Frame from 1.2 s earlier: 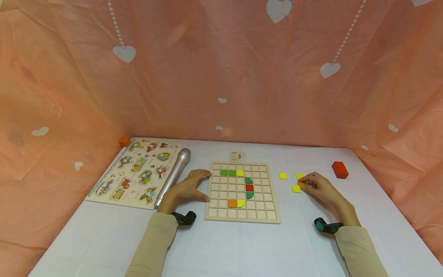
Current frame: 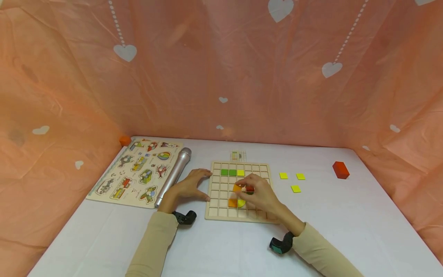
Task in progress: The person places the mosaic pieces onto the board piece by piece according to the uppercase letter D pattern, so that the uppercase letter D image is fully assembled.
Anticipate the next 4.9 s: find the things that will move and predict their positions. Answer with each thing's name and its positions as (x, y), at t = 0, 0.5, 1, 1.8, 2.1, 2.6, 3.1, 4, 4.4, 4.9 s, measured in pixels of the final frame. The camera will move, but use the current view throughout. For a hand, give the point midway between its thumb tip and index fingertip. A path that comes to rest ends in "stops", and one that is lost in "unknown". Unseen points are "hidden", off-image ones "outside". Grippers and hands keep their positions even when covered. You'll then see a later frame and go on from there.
orange square tile: (237, 189) (226, 202) stops
yellow square tile: (284, 176) (284, 176) (284, 176) hidden hidden (284, 176) (279, 174) (225, 193) stops
right hand: (234, 190) (221, 202) (220, 205) (257, 174) (275, 171) (280, 175) (275, 174) (221, 193) stops

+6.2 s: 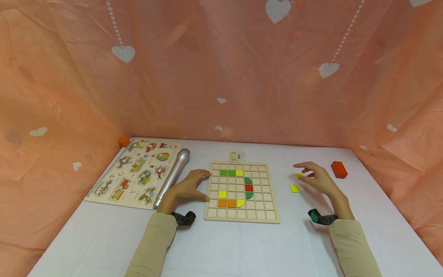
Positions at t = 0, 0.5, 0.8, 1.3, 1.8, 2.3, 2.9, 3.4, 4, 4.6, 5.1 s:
yellow square tile: (298, 176) (299, 176) (299, 178) (277, 174) (237, 182) (222, 187) stops
yellow square tile: (294, 189) (294, 189) (294, 189) (294, 189) (294, 189) (294, 189) (294, 189) (294, 189) (294, 189) (294, 188) (260, 177)
right hand: (294, 172) (297, 177) (296, 178) (275, 174) (235, 183) (221, 188) (224, 184) (257, 177) (287, 183) (290, 188) (258, 177)

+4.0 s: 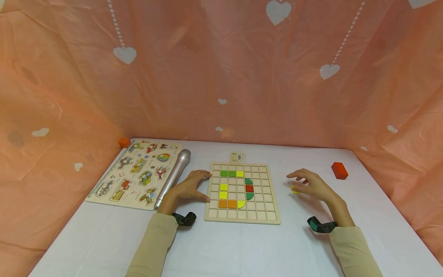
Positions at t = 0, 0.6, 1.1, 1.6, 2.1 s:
yellow square tile: (294, 191) (294, 189) (261, 177) (230, 177) (224, 181)
right hand: (287, 184) (291, 189) (259, 178) (227, 178) (221, 181)

